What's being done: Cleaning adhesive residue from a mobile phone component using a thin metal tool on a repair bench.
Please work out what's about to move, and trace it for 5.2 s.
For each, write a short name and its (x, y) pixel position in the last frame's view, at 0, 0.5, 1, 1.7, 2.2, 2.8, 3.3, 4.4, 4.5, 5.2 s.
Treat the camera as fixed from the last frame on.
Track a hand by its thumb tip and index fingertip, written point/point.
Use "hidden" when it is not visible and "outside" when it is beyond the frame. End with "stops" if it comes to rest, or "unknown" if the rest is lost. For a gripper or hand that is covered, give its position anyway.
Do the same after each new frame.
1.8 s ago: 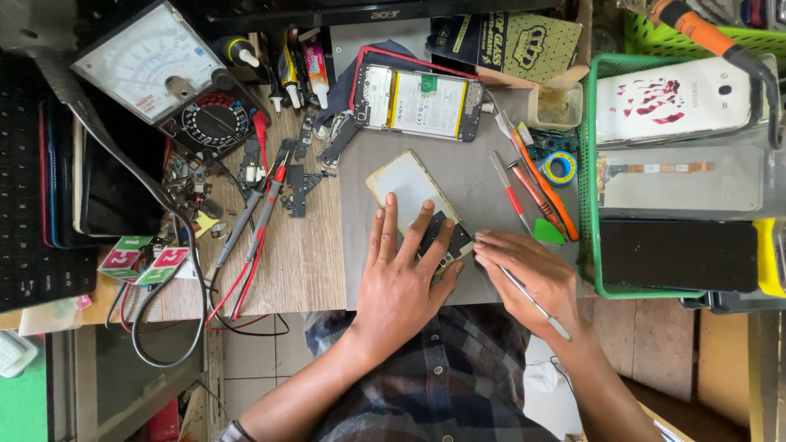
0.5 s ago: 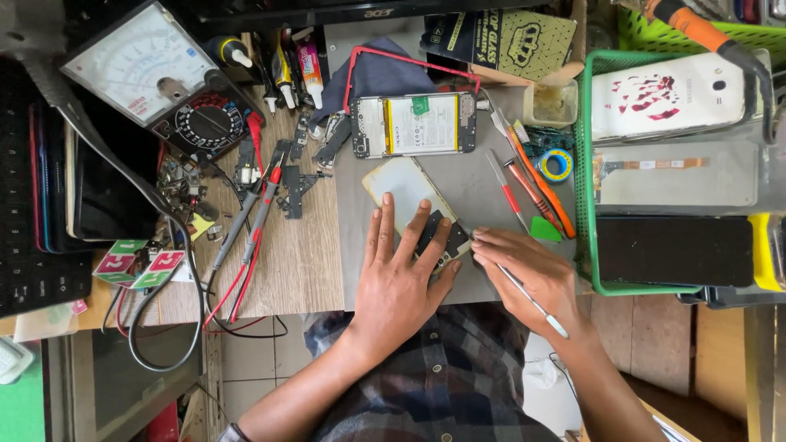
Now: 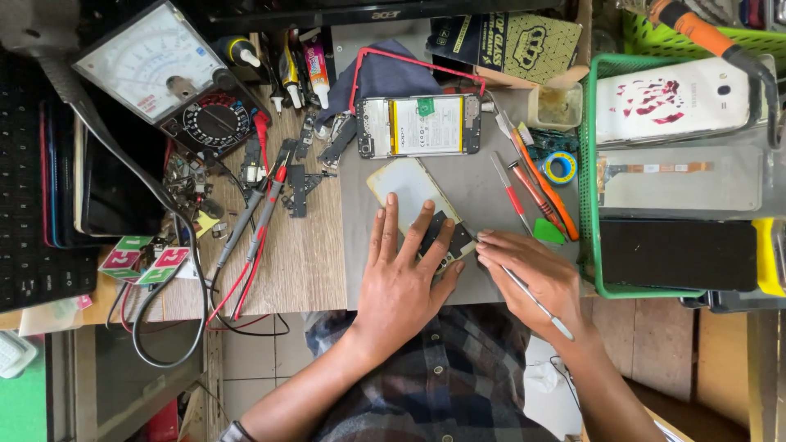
right hand: (476, 252)/(473, 249) (475, 249)/(470, 247) (478, 247)/(474, 245) (490, 254)/(490, 251) (481, 257)/(482, 255) (475, 253)/(469, 249) stops

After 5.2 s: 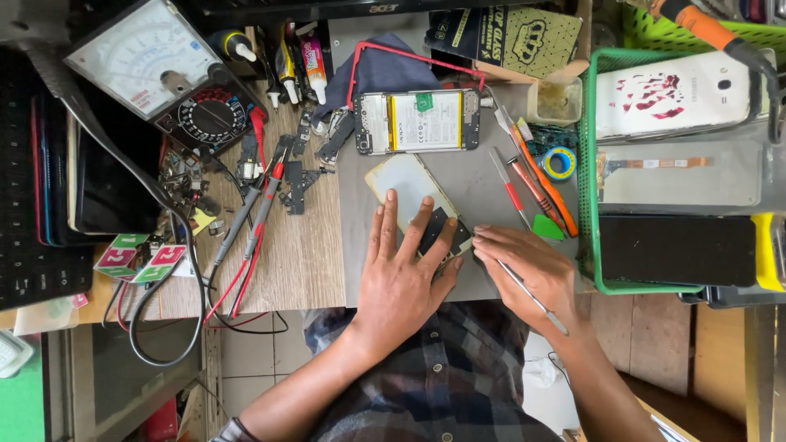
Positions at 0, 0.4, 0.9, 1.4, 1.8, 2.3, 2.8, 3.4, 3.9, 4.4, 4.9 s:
thin metal scraping tool: (522, 286) (515, 276) (521, 286) (513, 276) (511, 274) (519, 287) (512, 276) (512, 280) (514, 280) (505, 273) (514, 275)
right hand: (473, 245)/(471, 243) (474, 241)/(470, 239) (479, 248)/(471, 246) (470, 240)/(466, 236) (471, 235)/(463, 233) (475, 247)/(470, 243) (472, 236)/(466, 234) (468, 242)/(466, 238) (471, 241)/(466, 237) (463, 237)/(462, 238) (465, 232)/(471, 233)

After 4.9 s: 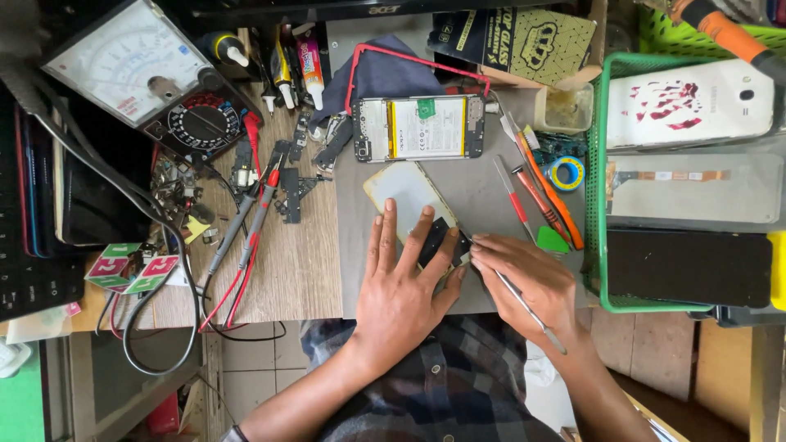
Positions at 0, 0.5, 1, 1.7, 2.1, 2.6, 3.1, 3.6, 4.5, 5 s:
right hand: (466, 248)/(472, 250) (464, 246)/(467, 246) (463, 248)/(461, 246) (465, 245)/(465, 241) (467, 251)/(460, 247) (467, 255)/(466, 253) (469, 251)/(465, 251) (470, 258)/(469, 253) (472, 260)/(468, 260) (478, 260)/(469, 258)

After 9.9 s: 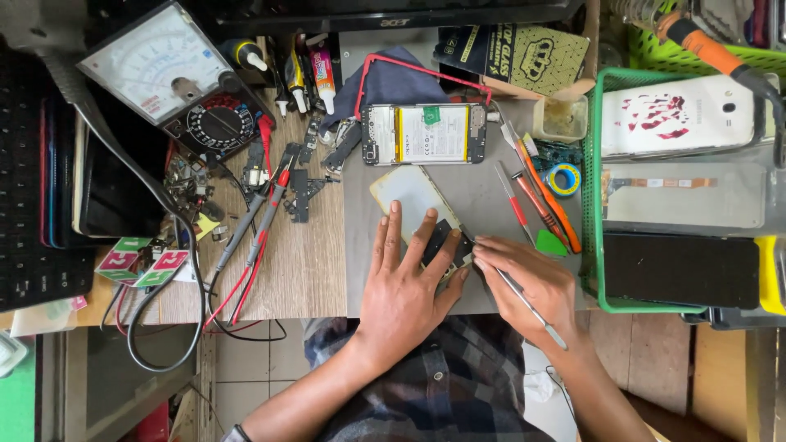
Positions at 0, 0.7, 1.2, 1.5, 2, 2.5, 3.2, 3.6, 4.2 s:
thin metal scraping tool: (519, 293) (516, 292) (516, 288) (516, 290) (516, 295) (509, 277) (516, 289) stops
right hand: (478, 255)/(473, 253) (472, 249)/(468, 247) (473, 247)/(468, 247) (471, 249)/(467, 247) (475, 254)/(470, 251) (470, 240)/(466, 236) (475, 249)/(469, 249) (479, 256)/(471, 255) (482, 254)/(472, 254)

